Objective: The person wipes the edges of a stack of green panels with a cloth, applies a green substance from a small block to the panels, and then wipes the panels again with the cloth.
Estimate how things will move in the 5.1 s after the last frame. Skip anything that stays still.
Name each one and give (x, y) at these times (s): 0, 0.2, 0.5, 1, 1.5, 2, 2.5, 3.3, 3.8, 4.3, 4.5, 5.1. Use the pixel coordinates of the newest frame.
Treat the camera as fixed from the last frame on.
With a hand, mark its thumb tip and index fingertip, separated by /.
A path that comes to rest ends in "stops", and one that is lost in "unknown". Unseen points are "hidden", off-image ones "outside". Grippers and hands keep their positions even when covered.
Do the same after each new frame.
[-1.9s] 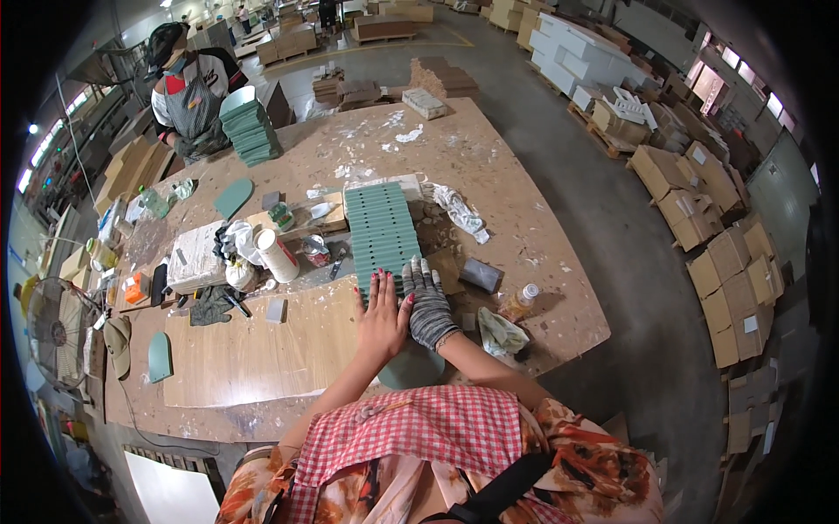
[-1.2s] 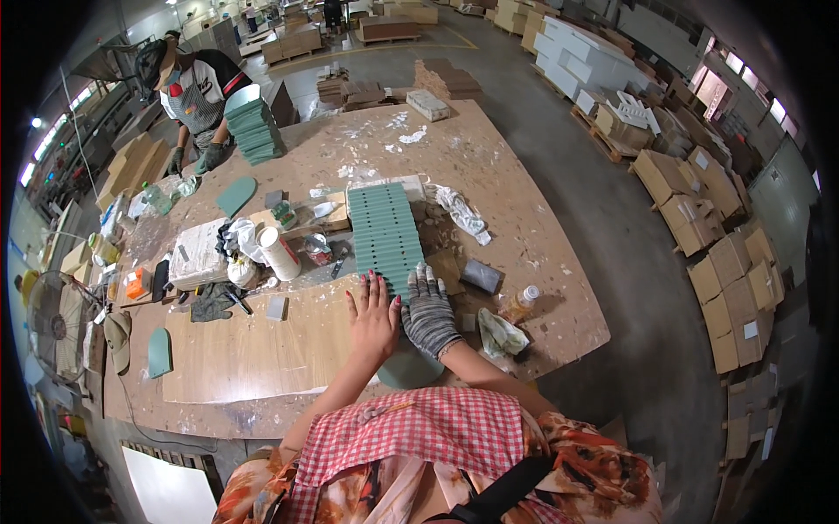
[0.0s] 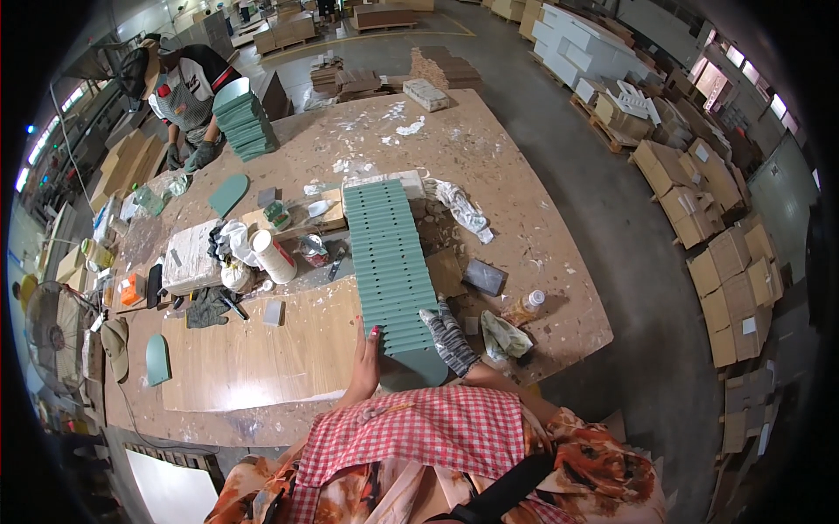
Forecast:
stained white wiping cloth: (505, 337) (505, 337) (505, 337) (505, 337) (491, 328) (386, 332) (430, 323) (437, 305) (434, 294) (461, 293) (540, 277) (529, 288)
left hand: (372, 337)/(364, 321) (367, 337)/(361, 322) (369, 323)/(366, 311) (361, 333)/(349, 316) (392, 361)/(366, 321) (390, 365)/(366, 332) (401, 364)/(371, 326) (398, 363)/(376, 331) (396, 353)/(358, 309) (398, 353)/(365, 309) (394, 344)/(353, 298) (418, 324)/(406, 289)
right hand: (419, 322)/(438, 294) (425, 320)/(436, 294) (424, 320)/(435, 295) (460, 316)/(460, 299) (497, 343)/(501, 326) (394, 343)/(388, 325) (423, 322)/(422, 305) (436, 318)/(437, 300) (430, 311)/(432, 293) (460, 299)/(461, 294) (537, 279)/(535, 275) (531, 292)/(533, 274)

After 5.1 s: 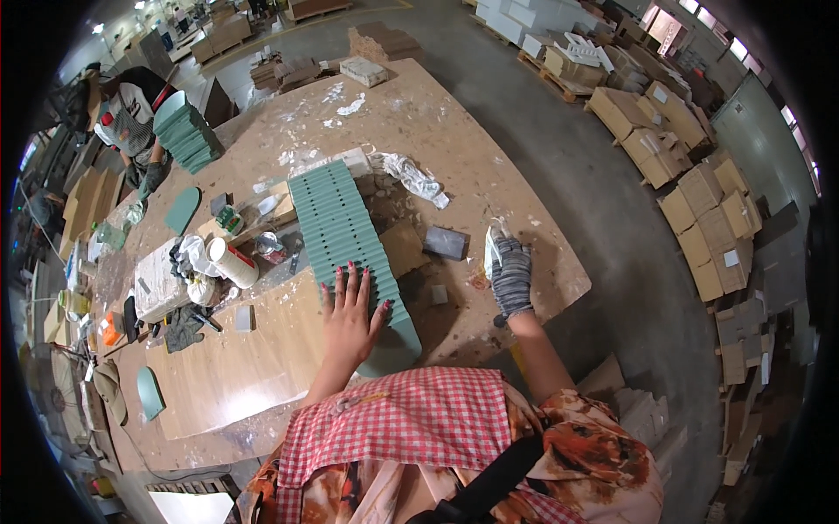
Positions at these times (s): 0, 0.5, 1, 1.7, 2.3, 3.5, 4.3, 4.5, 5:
stained white wiping cloth: (493, 249) (492, 259) (494, 253) (543, 250) (536, 253) (570, 277) (588, 252) (590, 266) (525, 254)
small bottle of amber liquid: (480, 278) (479, 284) (479, 284) (498, 250) (488, 253) (584, 234) (535, 250) (611, 227) (505, 274)
right hand: (496, 253)/(496, 234) (493, 261)/(492, 246) (490, 264)/(494, 244) (539, 239)/(533, 237) (541, 246)/(538, 236) (597, 247)/(584, 235) (586, 239)/(582, 231) (615, 242)/(604, 230) (521, 253)/(526, 249)

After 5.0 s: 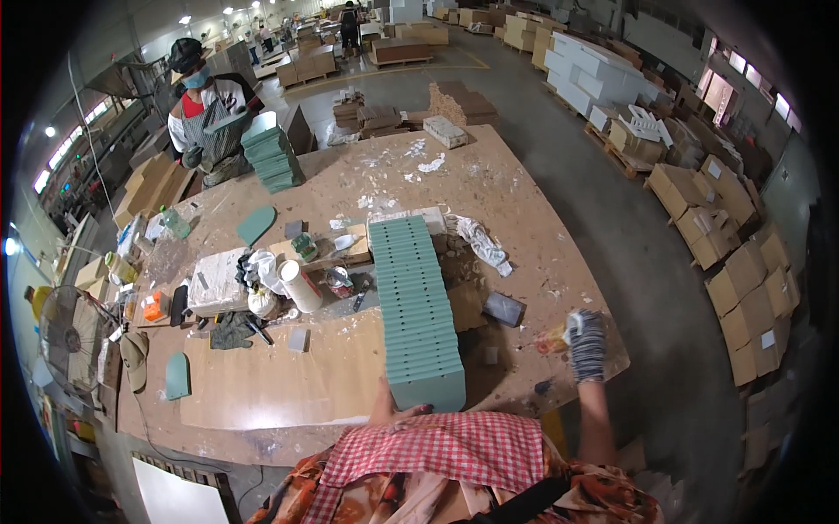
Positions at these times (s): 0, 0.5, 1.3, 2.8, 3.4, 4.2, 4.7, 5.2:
stained white wiping cloth: (574, 325) (563, 321) (445, 325) (462, 321) (384, 343) (452, 316) (471, 329) (413, 303)
left hand: (425, 408)/(398, 368) (422, 403)/(387, 361) (417, 397)/(385, 357) (426, 390)/(392, 349) (421, 395)/(402, 358) (426, 388)/(386, 343) (422, 383)/(390, 334) (408, 388)/(372, 342)
right hand: (571, 323)/(576, 320) (561, 319)/(565, 316) (437, 330)/(437, 313) (452, 331)/(451, 309) (387, 362)/(377, 339) (453, 337)/(453, 315) (475, 331)/(469, 315) (416, 315)/(411, 290)

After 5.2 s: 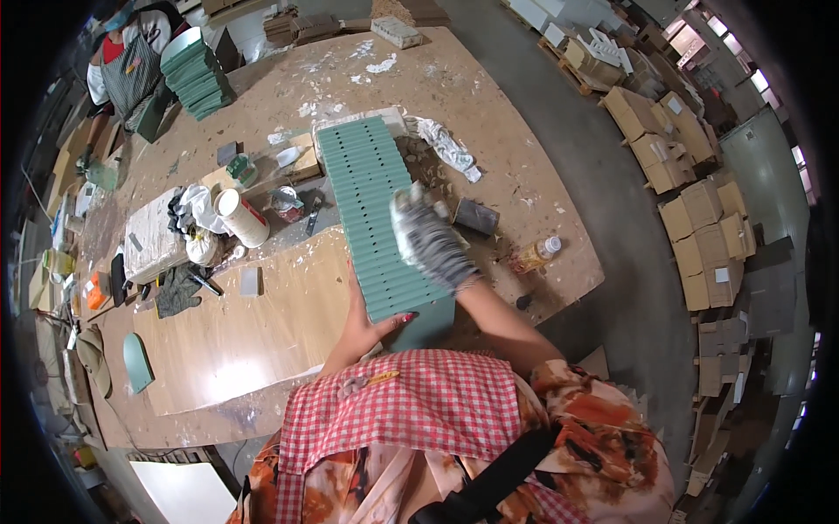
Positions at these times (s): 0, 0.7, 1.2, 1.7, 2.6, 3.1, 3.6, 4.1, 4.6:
stained white wiping cloth: (402, 214) (389, 196) (403, 175) (365, 159) (392, 159) (393, 141) (420, 111) (343, 126) (456, 116)
left hand: (401, 316)/(356, 263) (415, 317)/(377, 263) (421, 317)/(377, 259) (418, 320)/(375, 264) (427, 327)/(373, 265) (427, 325)/(371, 263) (426, 324)/(364, 260) (431, 324)/(380, 264) (419, 325)/(366, 269)
right hand: (406, 228)/(399, 198) (386, 218)/(384, 185) (401, 192)/(415, 160) (360, 179)/(358, 155) (352, 185)/(363, 151) (376, 161)/(381, 133) (397, 122)/(407, 111) (356, 138)/(353, 122) (424, 121)/(416, 124)

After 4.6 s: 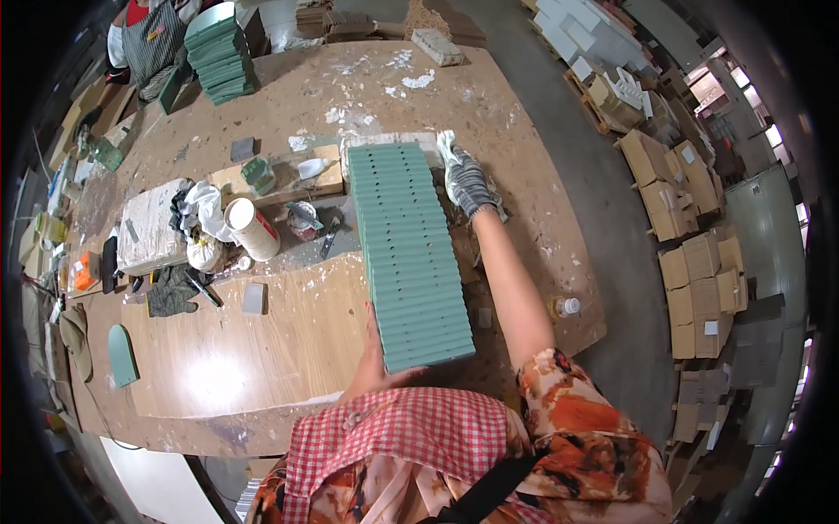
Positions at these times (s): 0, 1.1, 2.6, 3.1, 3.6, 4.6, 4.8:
stained white wiping cloth: (447, 148) (452, 215) (447, 299) (436, 295) (321, 325) (462, 246) (446, 252)
left hand: (411, 371)/(355, 313) (404, 362)/(356, 308) (398, 365)/(369, 330) (402, 360)/(354, 321) (398, 354)/(384, 323) (384, 319)/(352, 290) (387, 314)/(360, 286)
right hand: (414, 152)/(405, 154) (470, 237)/(465, 226) (440, 320)/(435, 309) (453, 331)/(448, 305) (350, 336)/(326, 319) (451, 261)/(443, 249) (439, 280)/(437, 263)

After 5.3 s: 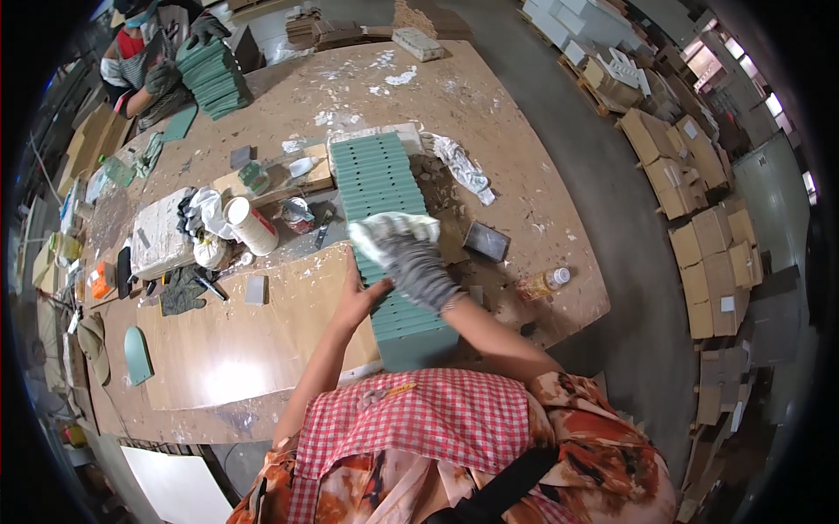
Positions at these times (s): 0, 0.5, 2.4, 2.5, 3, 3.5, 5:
stained white wiping cloth: (388, 229) (436, 216) (408, 171) (403, 173) (417, 163) (452, 176) (417, 189)
left hand: (385, 282)/(355, 250) (385, 285)/(351, 253) (342, 176)/(345, 177) (341, 176)/(344, 177) (352, 172)/(353, 176) (343, 198)/(360, 193) (339, 221)/(344, 211)
right hand: (392, 256)/(372, 226) (444, 235)/(438, 223) (397, 164)/(409, 159) (392, 163)/(405, 164) (406, 159)/(403, 167) (461, 173)/(451, 159) (398, 208)/(401, 201)

